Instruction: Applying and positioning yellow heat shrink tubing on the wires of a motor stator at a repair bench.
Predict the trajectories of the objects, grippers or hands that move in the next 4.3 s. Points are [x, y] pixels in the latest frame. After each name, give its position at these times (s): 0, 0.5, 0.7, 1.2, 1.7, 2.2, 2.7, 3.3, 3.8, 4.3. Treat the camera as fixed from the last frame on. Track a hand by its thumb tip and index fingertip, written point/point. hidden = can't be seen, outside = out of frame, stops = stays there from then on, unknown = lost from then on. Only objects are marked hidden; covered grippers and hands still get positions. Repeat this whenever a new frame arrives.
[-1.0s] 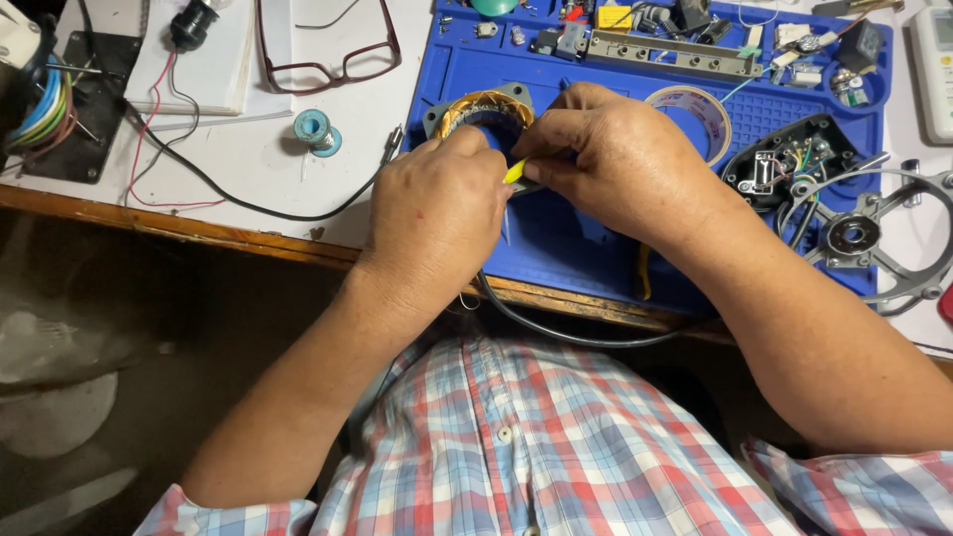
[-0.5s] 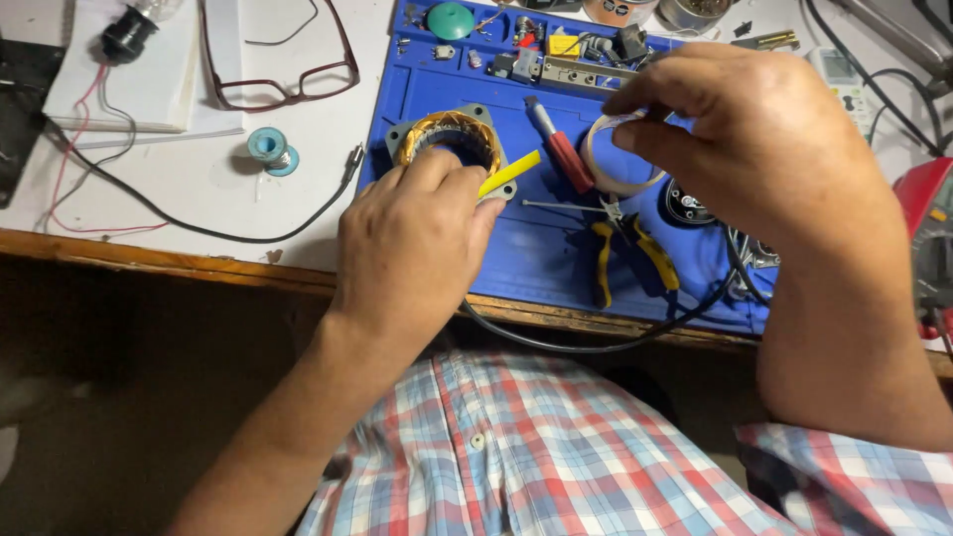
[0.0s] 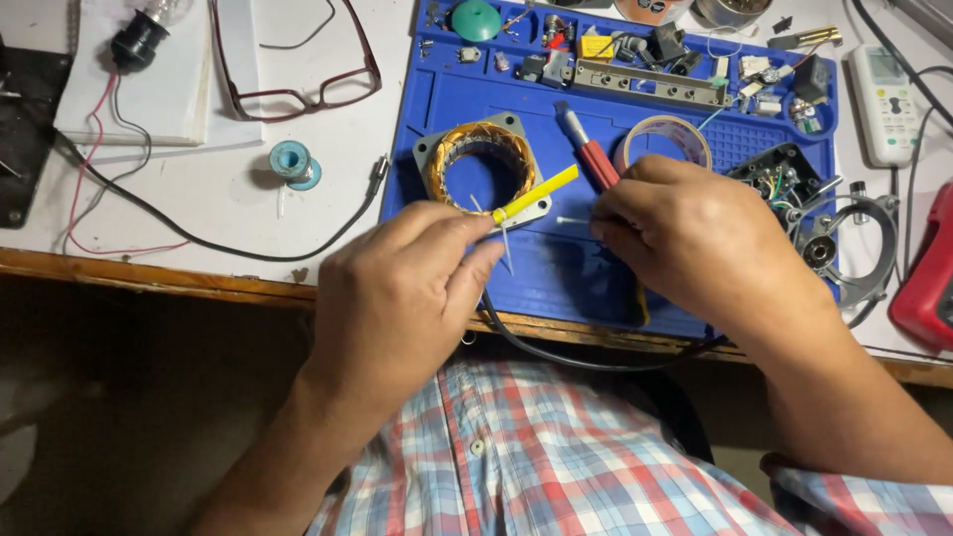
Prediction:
white zip tie: [578, 222] [551, 287] [553, 278] [572, 244] [569, 236] [571, 230] [532, 211] [534, 211] [541, 201] [543, 199]
left hand: [500, 246]/[489, 227] [515, 262]/[517, 260] [521, 234]/[519, 240] [501, 200]/[488, 157] [491, 189]/[483, 196] [490, 193]/[482, 206] [483, 184]/[481, 188] [519, 184]/[517, 182] [525, 193]/[523, 191] [518, 189]/[510, 194]
right hand: [601, 233]/[605, 225] [595, 289]/[587, 307] [578, 309]/[586, 331] [611, 275]/[650, 305] [606, 257]/[637, 295] [604, 258]/[618, 296] [555, 232]/[573, 264] [527, 222]/[529, 205] [533, 206]/[542, 208] [541, 204]/[548, 212]

